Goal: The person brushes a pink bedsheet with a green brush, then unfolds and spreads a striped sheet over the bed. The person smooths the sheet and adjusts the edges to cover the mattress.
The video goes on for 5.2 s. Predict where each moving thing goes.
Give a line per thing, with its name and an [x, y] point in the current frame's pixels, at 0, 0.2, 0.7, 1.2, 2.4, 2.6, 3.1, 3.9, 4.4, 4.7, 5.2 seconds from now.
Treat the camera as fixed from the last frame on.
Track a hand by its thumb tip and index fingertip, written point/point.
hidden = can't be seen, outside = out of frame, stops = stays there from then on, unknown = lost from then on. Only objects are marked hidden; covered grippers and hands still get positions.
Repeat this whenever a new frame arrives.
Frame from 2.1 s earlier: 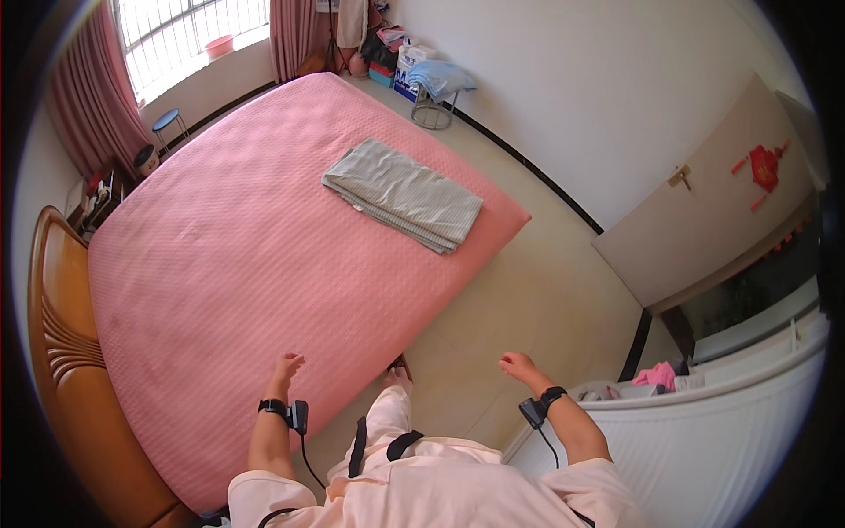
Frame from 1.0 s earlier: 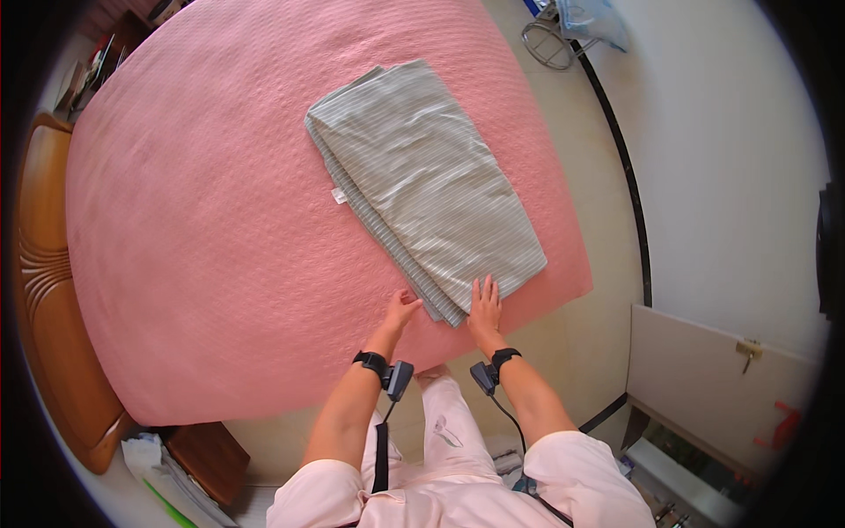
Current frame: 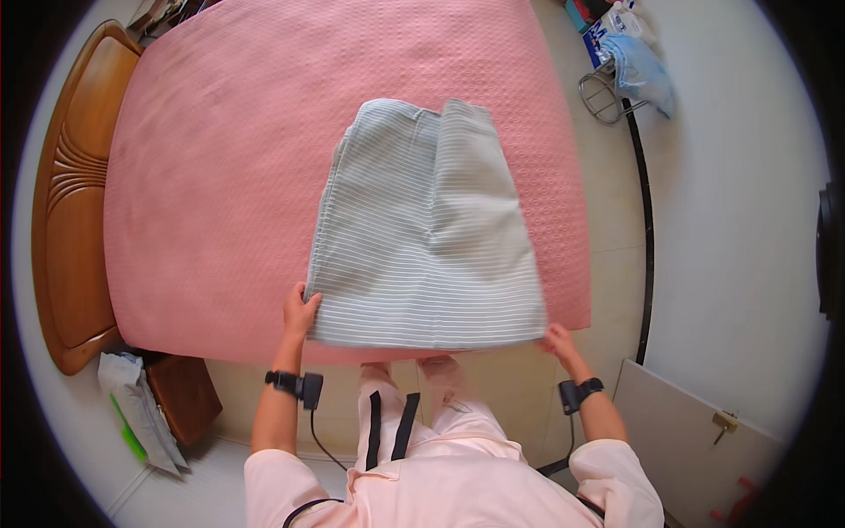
pale green striped sheet: [425, 231] [415, 226] [411, 224] [426, 227] [442, 231] [423, 231] [375, 217] [225, 246] [241, 242] [238, 240] [285, 244]
left hand: [318, 297]/[312, 292] [323, 319]/[309, 308] [360, 309]/[354, 299] [337, 296]/[315, 278] [475, 332]/[468, 287] [423, 280]/[422, 273] [247, 199]/[262, 185] [90, 346]/[94, 339] [292, 330]/[298, 332] [271, 341]/[279, 341] [260, 356]/[261, 351]
right hand: [544, 334]/[540, 327] [513, 343]/[511, 343] [392, 334]/[391, 307] [526, 290]/[530, 280] [494, 292]/[490, 277] [428, 311]/[426, 282] [473, 358]/[490, 332] [457, 354]/[465, 332] [361, 310]/[372, 302] [304, 298]/[310, 297] [520, 309]/[510, 302]

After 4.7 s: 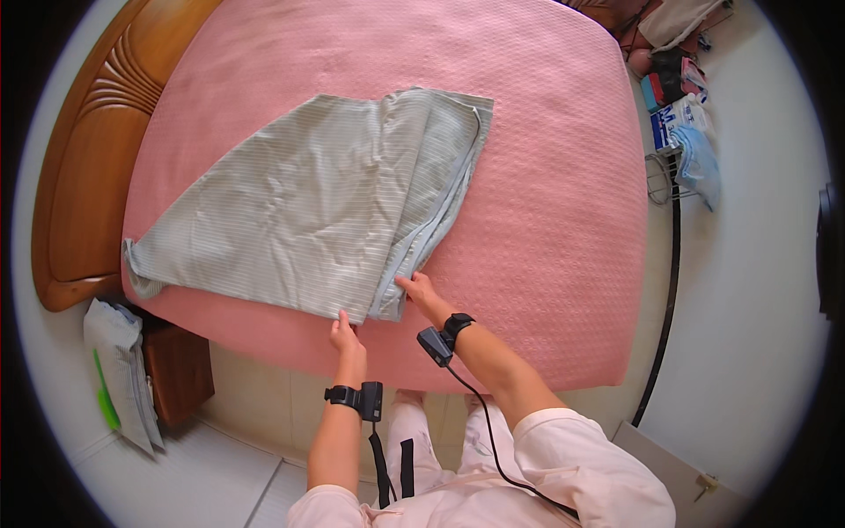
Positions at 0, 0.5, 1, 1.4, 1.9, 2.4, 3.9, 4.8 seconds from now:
pale green striped sheet: [330, 205] [406, 223] [466, 259] [525, 297] [555, 313] [688, 336] [722, 237] [713, 241]
left hand: [338, 310]/[345, 312] [325, 321]/[325, 316] [459, 354]/[455, 349] [594, 388]/[572, 360] [603, 382]/[601, 375] [692, 382]/[693, 376] [719, 265]/[718, 262] [719, 266]/[718, 263]
right hand: [396, 275]/[397, 277] [601, 315]/[590, 310] [671, 361]/[665, 357] [605, 370]/[613, 368] [639, 329]/[631, 324] [709, 279]/[705, 273] [728, 245]/[727, 240] [679, 202]/[664, 216]

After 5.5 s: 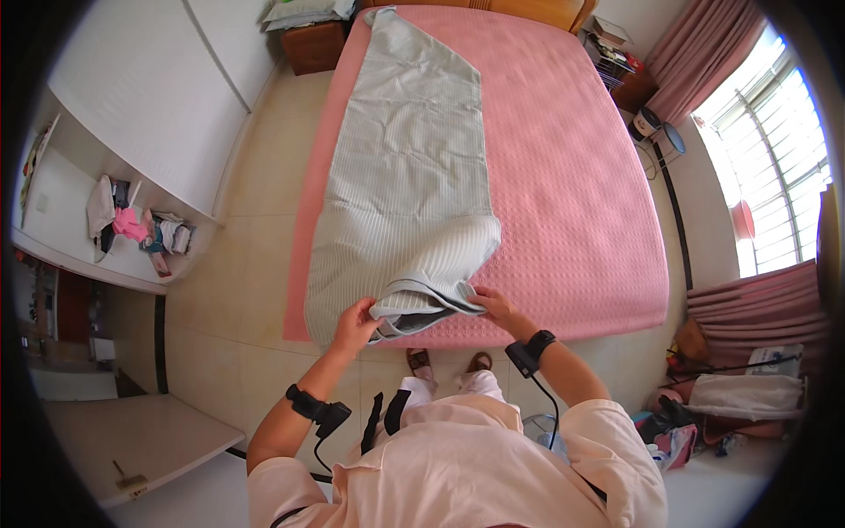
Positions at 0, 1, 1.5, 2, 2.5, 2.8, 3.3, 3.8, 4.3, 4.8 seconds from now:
pale green striped sheet: [403, 178] [423, 186] [397, 217] [379, 209] [382, 204] [408, 204] [516, 198] [531, 204] [528, 196] [520, 186]
left hand: [384, 318]/[382, 304] [428, 306]/[416, 296] [258, 308]/[249, 304] [252, 306]/[242, 303] [257, 296]/[248, 292] [264, 289]/[257, 287] [362, 316]/[357, 320] [429, 301]/[418, 300] [446, 246]/[421, 230] [453, 240]/[441, 237]
right hand: [468, 295]/[463, 295] [439, 306]/[428, 298] [473, 304]/[479, 307] [443, 291]/[445, 288] [456, 282]/[456, 277] [526, 233]/[524, 225] [676, 210]/[674, 205] [650, 256]/[652, 251] [594, 289]/[594, 284] [563, 240]/[563, 236]

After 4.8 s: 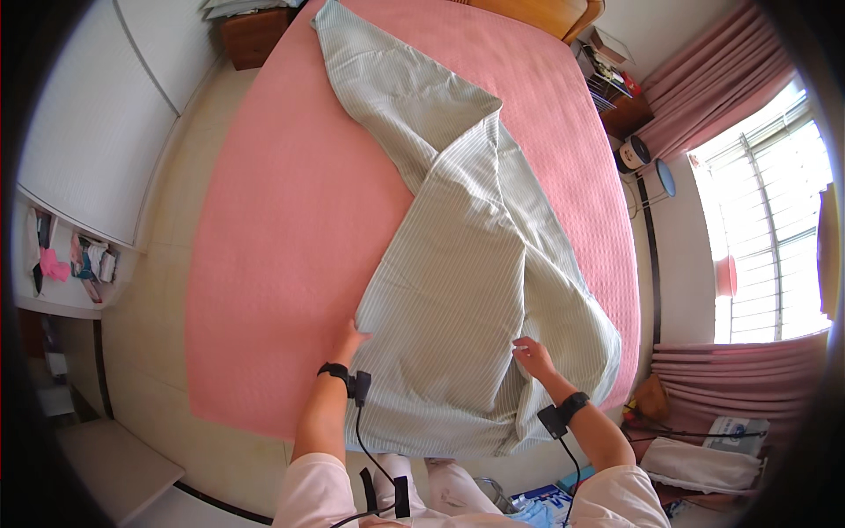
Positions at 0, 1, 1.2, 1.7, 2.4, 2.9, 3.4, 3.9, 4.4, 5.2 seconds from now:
pale green striped sheet: [469, 257] [433, 280] [434, 289] [423, 288] [478, 308] [478, 308] [508, 325] [496, 317] [596, 332] [575, 297]
left hand: [368, 332]/[355, 325] [295, 311]/[272, 288] [302, 281]/[275, 263] [173, 246]/[166, 249] [472, 362]/[467, 358] [541, 354]/[537, 354] [586, 401]/[582, 381] [566, 384]/[562, 381] [636, 421]/[636, 416] [620, 354]/[616, 353]
right hand: [514, 352]/[516, 344] [547, 382]/[551, 373] [554, 385]/[557, 376] [600, 388]/[606, 381] [589, 482]/[592, 480] [583, 521]/[582, 522] [619, 516]/[617, 516] [645, 456]/[644, 456] [662, 370]/[659, 370] [689, 292]/[688, 294]

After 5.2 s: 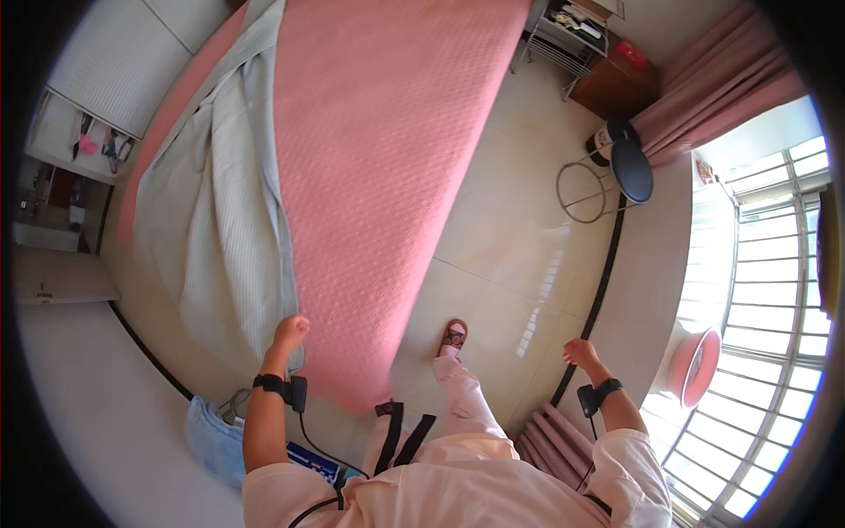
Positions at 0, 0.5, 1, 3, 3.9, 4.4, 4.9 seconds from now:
pale green striped sheet: [224, 211] [217, 208] [223, 170] [282, 115] outside outside outside
left hand: [306, 328]/[306, 325] [319, 249]/[304, 243] [289, 196]/[268, 205] [320, 104]/[321, 110] outside outside outside
right hand: [566, 346]/[564, 349] [573, 281]/[571, 283] [570, 202]/[570, 207] [429, 55]/[429, 59] outside outside [494, 13]/[484, 4]

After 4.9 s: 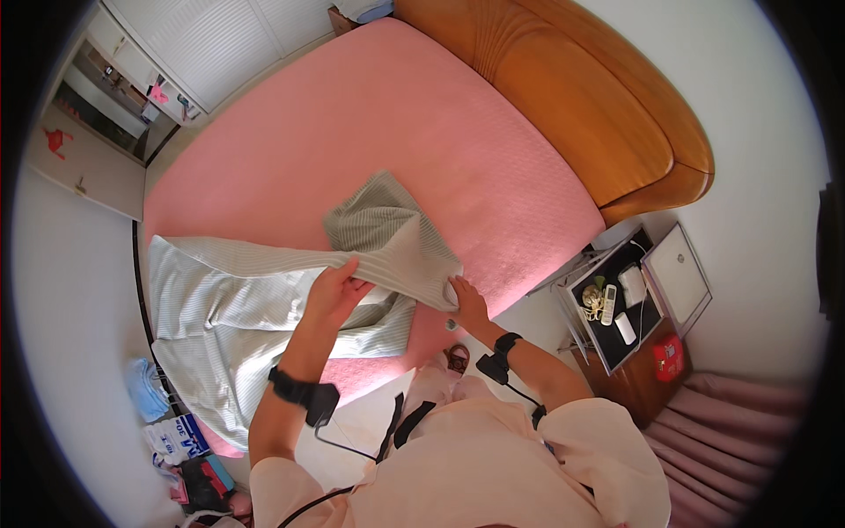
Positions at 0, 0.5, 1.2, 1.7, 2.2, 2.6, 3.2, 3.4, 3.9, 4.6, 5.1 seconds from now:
pale green striped sheet: [297, 297] [288, 226] [423, 42] [368, 153] [368, 153] [362, 163] [335, 185] [335, 188] [322, 206] [290, 258] [284, 264]
left hand: [352, 260]/[363, 257] [304, 203]/[311, 209] [340, 56]/[349, 66] [322, 169]/[324, 174] [397, 290]/[394, 290] [479, 193]/[458, 185] [438, 198]/[430, 200] [404, 212]/[402, 208] [287, 314]/[285, 308] [323, 279]/[328, 277] [336, 250]/[334, 242]
right hand: [452, 307]/[452, 284] [588, 151]/[576, 131] outside [490, 86]/[483, 79] [513, 194]/[515, 196] [476, 173]/[479, 181] [455, 152]/[454, 160] [457, 137]/[455, 146] [487, 92]/[488, 100] [479, 145]/[478, 140] [453, 268]/[449, 258]

